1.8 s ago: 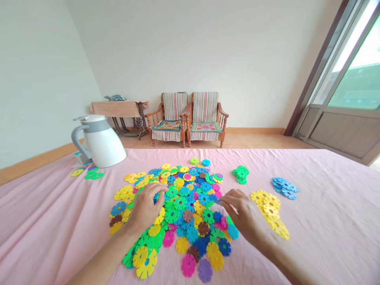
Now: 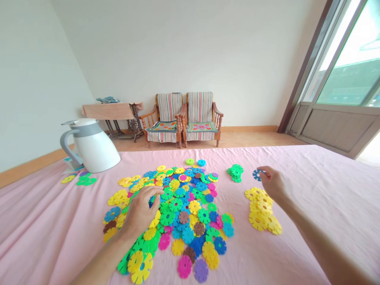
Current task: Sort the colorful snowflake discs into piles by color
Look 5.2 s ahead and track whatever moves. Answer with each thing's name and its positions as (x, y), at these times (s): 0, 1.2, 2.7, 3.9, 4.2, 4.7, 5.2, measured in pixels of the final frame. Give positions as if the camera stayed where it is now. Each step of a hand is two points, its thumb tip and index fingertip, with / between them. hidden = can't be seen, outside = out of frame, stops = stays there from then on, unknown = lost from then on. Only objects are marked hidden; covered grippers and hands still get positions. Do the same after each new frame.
right hand: (260, 173)/(257, 171) (210, 197)/(209, 204) (219, 180)/(214, 181) (244, 169)/(241, 166) (211, 191)/(207, 194) (203, 204)/(200, 209) (199, 203)/(198, 210)

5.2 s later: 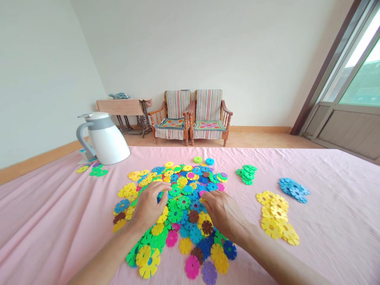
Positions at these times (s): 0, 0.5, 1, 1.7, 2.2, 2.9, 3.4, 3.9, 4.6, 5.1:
yellow snowflake disc: (202, 206) (233, 194) hidden hidden hidden hidden hidden hidden hidden hidden
blue snowflake disc: hidden hidden hidden (218, 183) (295, 182) hidden hidden hidden hidden hidden
blue snowflake disc: hidden hidden hidden hidden hidden hidden (204, 195) (275, 178) hidden hidden
right hand: (207, 202)/(206, 209) (234, 186)/(234, 193) (250, 197)/(247, 203) (222, 184)/(219, 188) (302, 180)/(299, 179) (209, 197)/(203, 190) (206, 197)/(205, 197) (278, 176)/(276, 179) (216, 202)/(210, 200) (200, 209)/(197, 204)

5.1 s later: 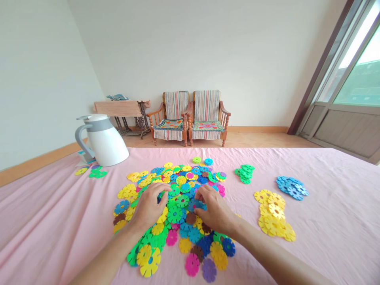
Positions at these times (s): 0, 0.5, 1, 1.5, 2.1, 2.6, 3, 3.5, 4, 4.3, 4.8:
blue snowflake disc: (195, 205) (273, 181) hidden hidden hidden hidden hidden hidden hidden hidden hidden
yellow snowflake disc: hidden (201, 217) (201, 217) (201, 217) (230, 201) hidden hidden hidden hidden hidden hidden
right hand: (199, 208)/(196, 203) (276, 179)/(276, 181) (250, 188)/(245, 189) (212, 229)/(205, 222) (229, 196)/(232, 199) (259, 200)/(258, 206) (217, 216)/(215, 220) (207, 218)/(204, 212) (266, 207)/(262, 208) (240, 206)/(235, 207) (188, 213)/(176, 202)

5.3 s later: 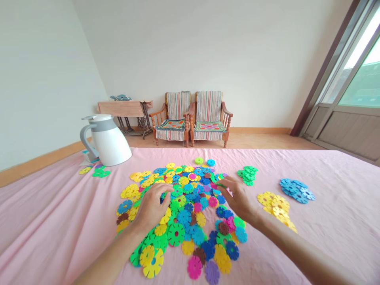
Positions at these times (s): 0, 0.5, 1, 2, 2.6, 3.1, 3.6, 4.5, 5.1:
green snowflake disc: (216, 187) (237, 183) hidden hidden hidden hidden hidden hidden hidden
yellow snowflake disc: hidden hidden hidden (219, 185) (219, 184) (223, 184) (263, 202) hidden hidden
right hand: (216, 187)/(212, 189) (235, 181)/(233, 186) (238, 174)/(232, 172) (243, 169)/(240, 172) (217, 183)/(220, 182) (224, 183)/(223, 182) (261, 194)/(263, 204) (218, 185)/(217, 186) unknown

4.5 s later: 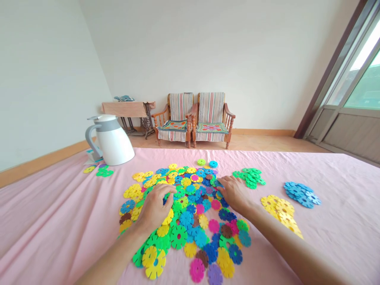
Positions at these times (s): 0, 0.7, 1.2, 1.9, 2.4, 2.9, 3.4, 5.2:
blue snowflake disc: hidden hidden hidden hidden (182, 183) (226, 223) hidden hidden
left hand: (172, 194)/(178, 195) (173, 194)/(179, 194) (204, 187)/(209, 181) (213, 193)/(213, 179) (185, 181)/(183, 190) (227, 226)/(230, 211) (181, 194)/(184, 188) (176, 192)/(181, 191)

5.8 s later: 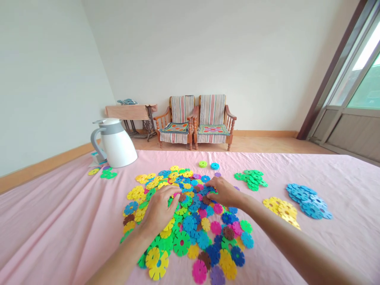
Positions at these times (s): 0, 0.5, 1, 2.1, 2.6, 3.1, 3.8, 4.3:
blue snowflake disc: (208, 190) (217, 193) (305, 193) hidden hidden hidden hidden hidden
blue snowflake disc: hidden hidden hidden (211, 227) (283, 190) hidden hidden hidden
blue snowflake disc: hidden hidden hidden hidden hidden hidden (205, 178) (241, 179)
left hand: (179, 194)/(184, 193) (179, 194)/(184, 193) (182, 197)/(186, 197) (206, 227)/(212, 224) (192, 209)/(198, 207) (182, 197)/(187, 192) (179, 194)/(183, 191) (180, 194)/(184, 192)
right hand: (210, 195)/(205, 188) (221, 192)/(218, 193) (309, 187)/(305, 189) (222, 231)/(220, 229) (282, 188)/(279, 189) unknown

